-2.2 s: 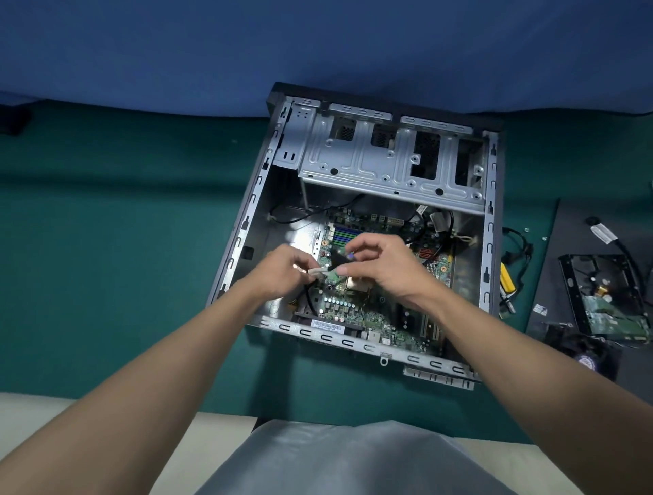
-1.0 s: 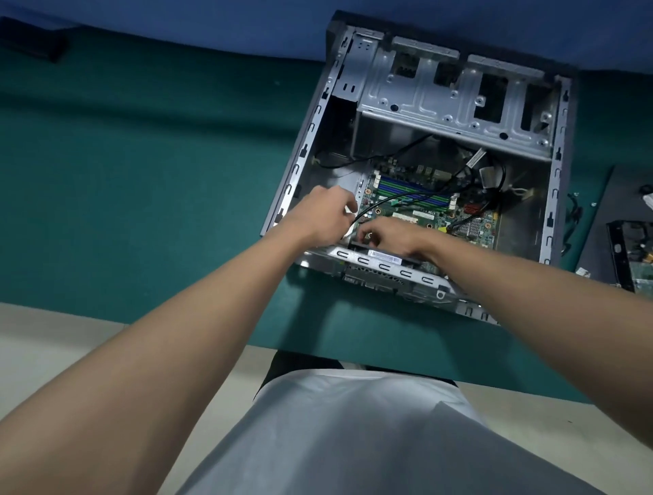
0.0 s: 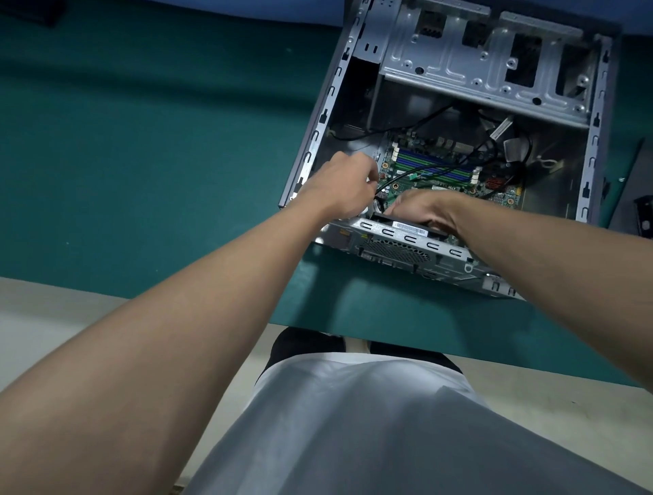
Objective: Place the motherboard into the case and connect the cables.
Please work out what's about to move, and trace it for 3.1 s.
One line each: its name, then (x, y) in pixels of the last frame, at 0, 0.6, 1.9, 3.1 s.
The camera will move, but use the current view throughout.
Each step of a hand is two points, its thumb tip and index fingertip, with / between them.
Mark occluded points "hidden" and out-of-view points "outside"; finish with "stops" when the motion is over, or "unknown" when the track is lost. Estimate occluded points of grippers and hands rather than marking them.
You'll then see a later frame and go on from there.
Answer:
port connector with black cable: (380, 201) (381, 198) (391, 184) (365, 184)
left hand: (373, 178)/(377, 179) (372, 174)/(375, 175) (404, 218)/(391, 228) (394, 229)/(364, 230)
right hand: (384, 220)/(384, 224) (381, 214)/(384, 212) (543, 164)/(555, 143) (619, 201)/(603, 194)

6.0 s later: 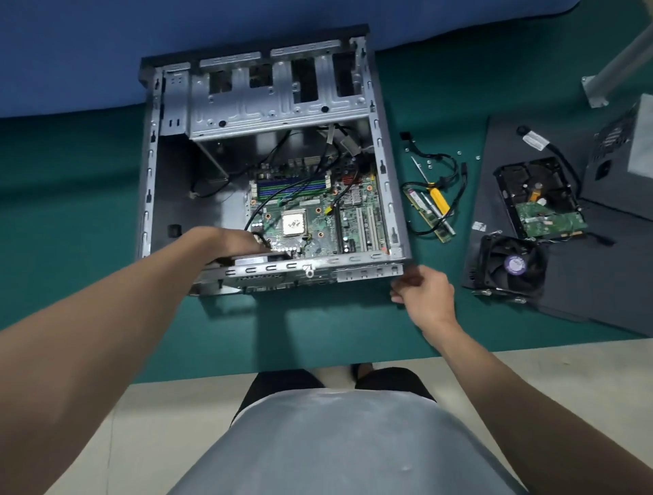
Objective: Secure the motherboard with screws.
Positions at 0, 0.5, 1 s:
small screw: hidden (285, 306) (271, 293)
right hand: (397, 287)/(394, 282) (287, 305)/(285, 304) (274, 298)/(274, 293)

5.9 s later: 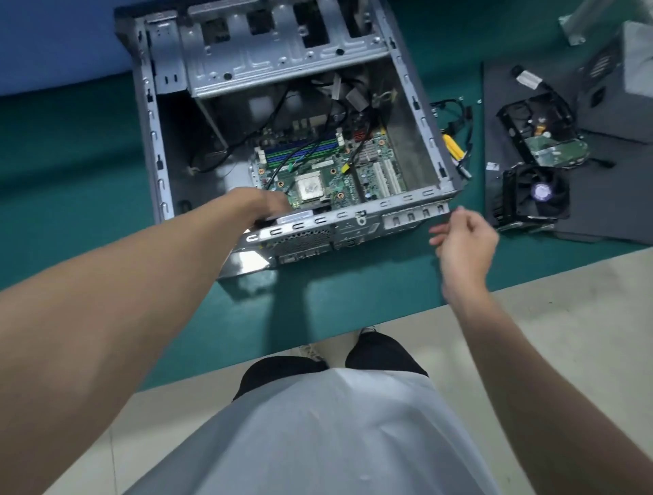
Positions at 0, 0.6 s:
port connector with black cable: (271, 184) (274, 202)
right hand: (458, 212)/(442, 219) (452, 153)/(455, 153)

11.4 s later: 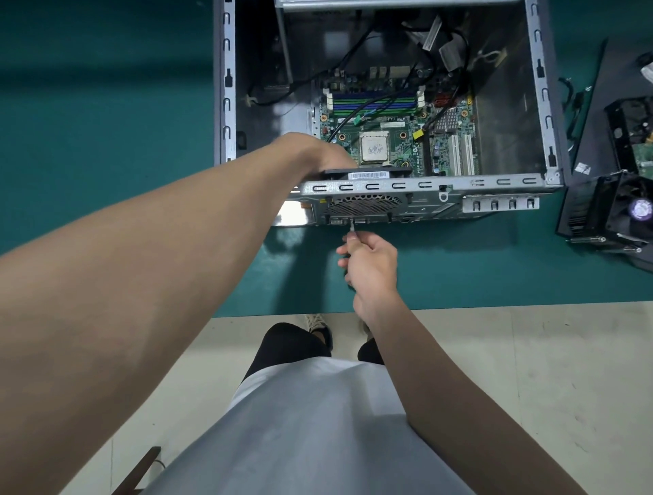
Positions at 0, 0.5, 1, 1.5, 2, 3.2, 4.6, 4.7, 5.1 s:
port connector with black cable: (334, 137) (333, 138) (332, 140) (331, 139) (330, 138) (330, 139) (343, 162) stops
slim silver driver tool: (353, 231) (354, 231) (356, 257) (353, 230) (351, 260) (355, 258) (585, 108) (565, 135) (552, 141)
right hand: (352, 235)/(344, 237) (356, 228)/(341, 239) (347, 237)/(342, 240) (350, 232)/(343, 250) (349, 232)/(338, 242) (349, 234)/(342, 238) (579, 116)/(572, 117) (561, 143)/(556, 144) (552, 146)/(543, 150)

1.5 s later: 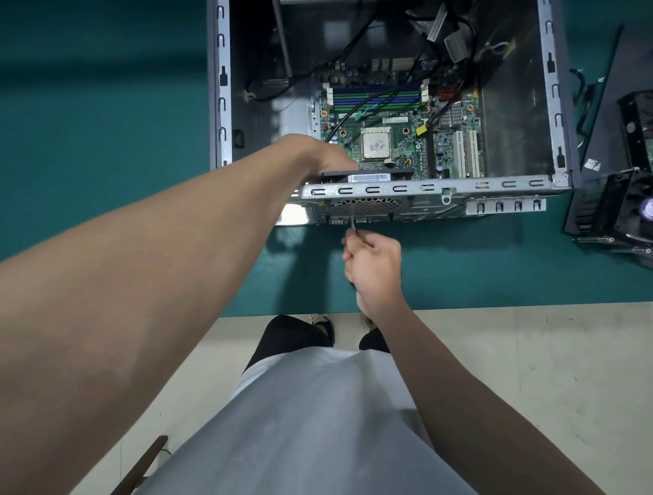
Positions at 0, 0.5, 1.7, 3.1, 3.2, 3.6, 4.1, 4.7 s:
port connector with black cable: (332, 137) (331, 136) (330, 137) (344, 161) stops
slim silver driver tool: (354, 230) (352, 261) (357, 258) (598, 105) (577, 132) (562, 137) (526, 142) hidden
black SATA cables: (585, 102) (585, 102) (585, 102) (585, 102) (585, 102) (585, 102) (570, 103) (633, 35)
left hand: (345, 179)/(341, 192) (347, 179)/(342, 188) (346, 176)/(339, 179) (508, 107)/(482, 144) (552, 95)/(511, 96) (579, 86)/(563, 17) (572, 91)/(564, 16) (580, 89)/(567, 15)
right hand: (351, 232)/(344, 251) (350, 231)/(339, 243) (350, 234)/(343, 239) (592, 114)/(585, 114) (572, 140)/(566, 141) (562, 142)/(553, 146) (530, 160)/(532, 154) outside

